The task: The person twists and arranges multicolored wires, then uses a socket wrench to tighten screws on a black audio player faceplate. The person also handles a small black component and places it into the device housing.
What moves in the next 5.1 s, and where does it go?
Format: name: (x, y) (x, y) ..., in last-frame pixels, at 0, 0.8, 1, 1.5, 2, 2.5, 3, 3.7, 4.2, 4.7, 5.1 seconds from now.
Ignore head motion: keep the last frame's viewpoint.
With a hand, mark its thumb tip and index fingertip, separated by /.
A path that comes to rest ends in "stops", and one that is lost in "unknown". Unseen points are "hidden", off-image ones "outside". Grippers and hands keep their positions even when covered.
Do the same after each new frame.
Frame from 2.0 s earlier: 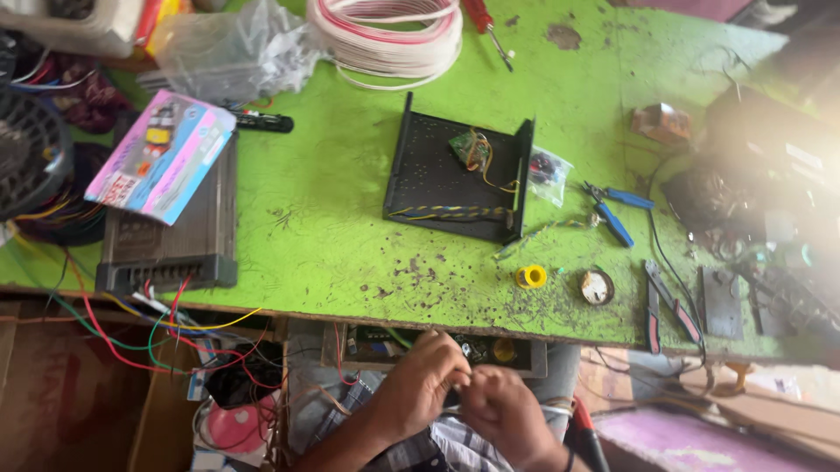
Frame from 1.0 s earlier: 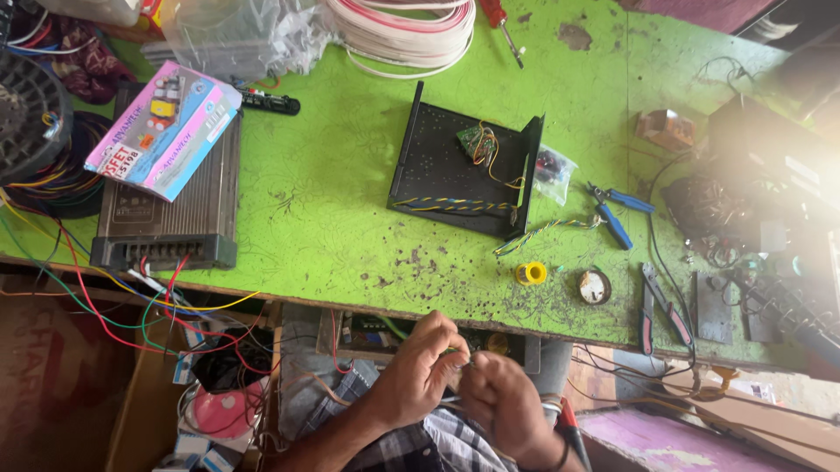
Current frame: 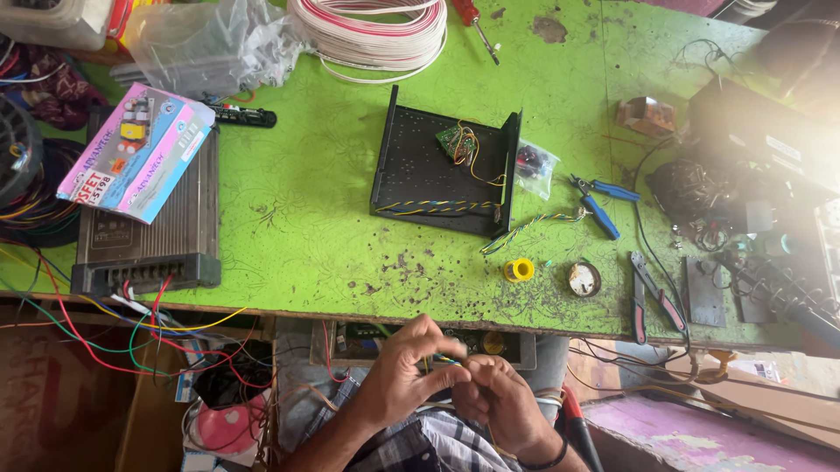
twisted yellow, blue and green wire bundle: (446, 361) (438, 352) (442, 358) (441, 348) (437, 338) (429, 333) (425, 333) (423, 328) (414, 331) (419, 338) (424, 339)
left hand: (464, 378)/(456, 362) (457, 361)/(445, 356) (462, 362)/(452, 358) (461, 356)/(451, 353) (456, 346)/(445, 343) (452, 338)/(443, 337) (453, 343)/(446, 345) (448, 332)/(439, 335) (442, 337)/(432, 338) (448, 346)/(436, 344) (451, 357)/(439, 351)
right hand: (475, 361)/(478, 387) (462, 371)/(461, 365) (473, 357)/(467, 381) (458, 364)/(459, 369) (464, 359)/(462, 361) (458, 353)/(464, 347) (458, 353)/(458, 358) (450, 347)/(458, 357) (451, 352)/(454, 368) (454, 346)/(444, 362) (464, 346)/(467, 378)

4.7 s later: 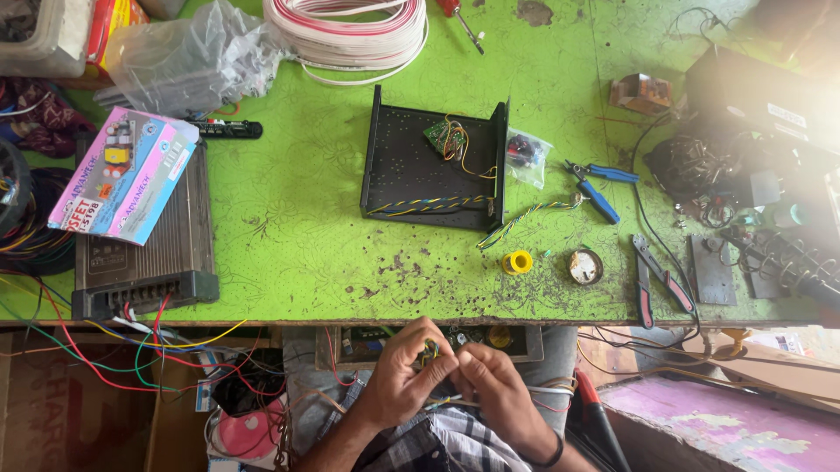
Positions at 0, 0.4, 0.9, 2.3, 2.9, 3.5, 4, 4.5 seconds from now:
twisted yellow, blue and green wire bundle: (430, 353) (435, 355) (429, 367) (422, 381) (473, 387) (483, 396) (463, 410) (468, 412)
left hand: (457, 361)/(447, 359) (461, 371)/(449, 365) (457, 378)/(444, 374) (447, 376)/(443, 340) (464, 414)/(465, 378) (464, 422)/(465, 398) (446, 416)/(451, 406) (451, 426)/(449, 410)
right hand: (464, 357)/(457, 372) (473, 359)/(478, 389) (471, 372)/(470, 408) outside (479, 394)/(478, 392) (479, 413)/(477, 406) (459, 431)/(471, 392) (458, 424)/(444, 438)

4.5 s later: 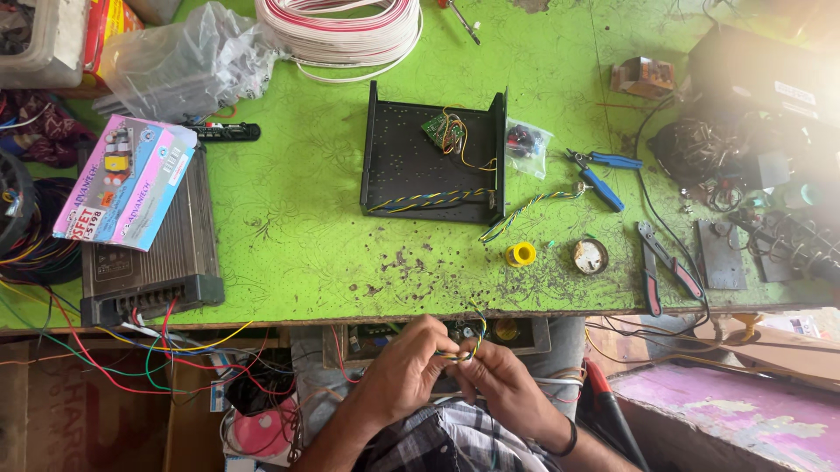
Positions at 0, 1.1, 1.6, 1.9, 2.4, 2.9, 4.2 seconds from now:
twisted yellow, blue and green wire bundle: (466, 350) (462, 346) (466, 359) (460, 349) (463, 341) (447, 344) (425, 284)
left hand: (454, 357)/(451, 346) (460, 362)/(454, 349) (463, 368)/(459, 360) (467, 357)/(457, 349) (470, 350)/(468, 345) (470, 355)/(460, 350) (424, 305)/(417, 306)
right hand: (459, 360)/(450, 372) (471, 350)/(465, 377) (478, 364)/(478, 389) (470, 365)/(469, 364) (481, 349)/(473, 368) (467, 367)/(477, 378) (442, 327)/(437, 324)

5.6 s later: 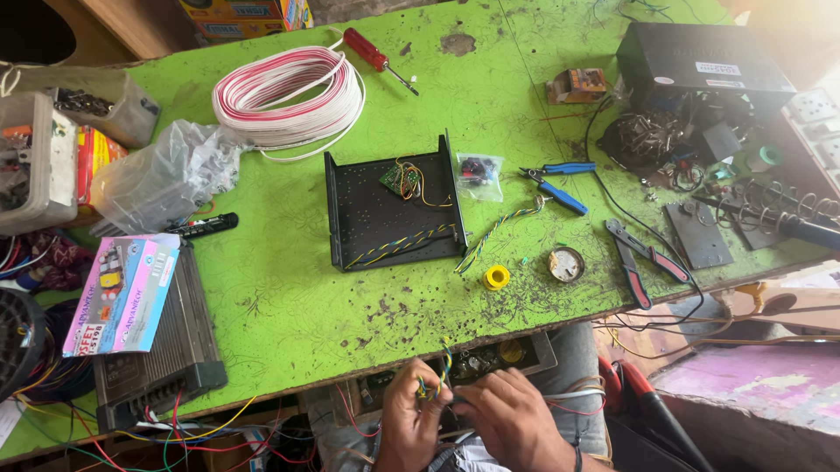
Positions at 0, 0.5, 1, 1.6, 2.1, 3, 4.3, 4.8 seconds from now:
twisted yellow, blue and green wire bundle: (438, 384) (444, 393) (436, 396) (443, 406) (445, 398) (394, 417) (338, 402) hidden
twisted wire lead with potentiometer: (496, 224) (496, 224) (496, 224) (496, 224) (496, 224) (496, 224) (479, 230) (578, 112)
left hand: (450, 390)/(438, 392) (457, 407)/(445, 396) (450, 393)/(443, 392) (457, 408)/(445, 400) (461, 403)/(454, 399) (396, 448)/(385, 428) (305, 413)/(294, 376) (411, 373)/(352, 325)
right hand: (467, 405)/(468, 400) (459, 392)/(465, 419) (463, 388)/(469, 417) (468, 394)/(474, 424) (472, 406)/(468, 413) (494, 204)/(490, 153) (497, 215)/(491, 205) (406, 369)/(397, 336)

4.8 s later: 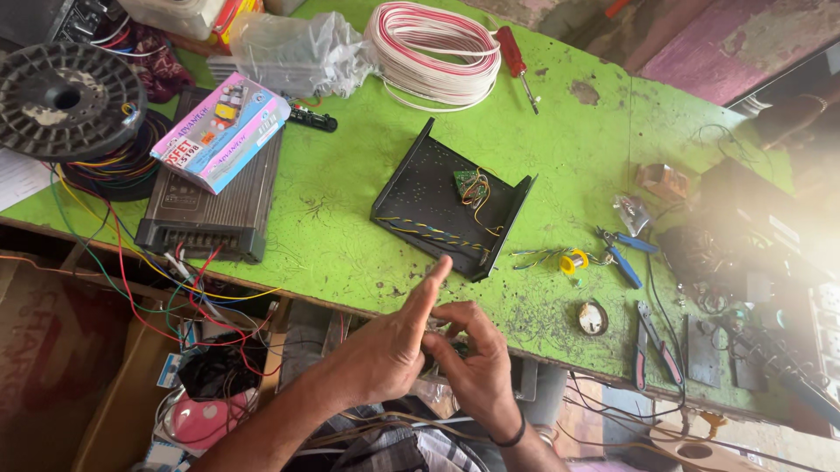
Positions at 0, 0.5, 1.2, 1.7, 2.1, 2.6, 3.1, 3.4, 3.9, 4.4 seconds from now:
black audio player housing with faceplate: (451, 205) (451, 205) (499, 230) (481, 234) (469, 194) (443, 212) (430, 213) stops
small green circuit board with wires: (470, 186) (470, 186) (493, 193) (513, 199) (567, 148) (498, 137) hidden hidden hidden hidden
left hand: (423, 347)/(430, 282) (470, 209)/(478, 180) (558, 205)/(552, 210) (586, 218)/(562, 202) (580, 176)/(573, 139) (515, 138)/(515, 131) (513, 154)/(517, 161) (504, 169)/(505, 175) (519, 162)/(516, 169) (513, 168)/(513, 169)
right hand: (423, 341)/(431, 310) (515, 256)/(521, 241) (558, 228)/(580, 198) (567, 229)/(572, 216) (593, 196)/(586, 166) (536, 192)/(530, 162) (537, 200)/(529, 169) (541, 201)/(536, 170) (542, 197)/(541, 166) (541, 197)/(538, 163)

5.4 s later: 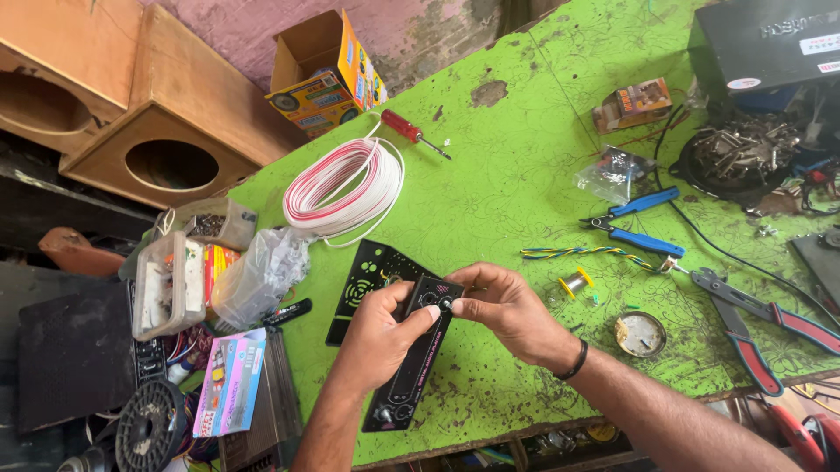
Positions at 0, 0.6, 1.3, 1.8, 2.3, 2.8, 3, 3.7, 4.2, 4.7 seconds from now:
black audio player housing with faceplate: (409, 349) (406, 336) (415, 323) (411, 321) (410, 324) (411, 326) (410, 327) (411, 329) (407, 322) (406, 302)
left hand: (439, 311)/(445, 305) (434, 298)/(438, 296) (445, 269)/(451, 275) (436, 269)/(442, 267) (432, 272)/(438, 270) (435, 275)/(440, 269) (434, 277)/(438, 272) (434, 278)/(429, 281) (433, 271)/(426, 276) (438, 244)/(434, 252)
right hand: (455, 308)/(446, 285) (450, 299)/(445, 273) (459, 289)/(465, 274) (468, 274)/(458, 253) (465, 283)/(452, 256) (464, 282)/(456, 259) (464, 283)/(457, 261) (468, 279)/(463, 268) (466, 277)/(464, 260) (460, 285)/(465, 264)

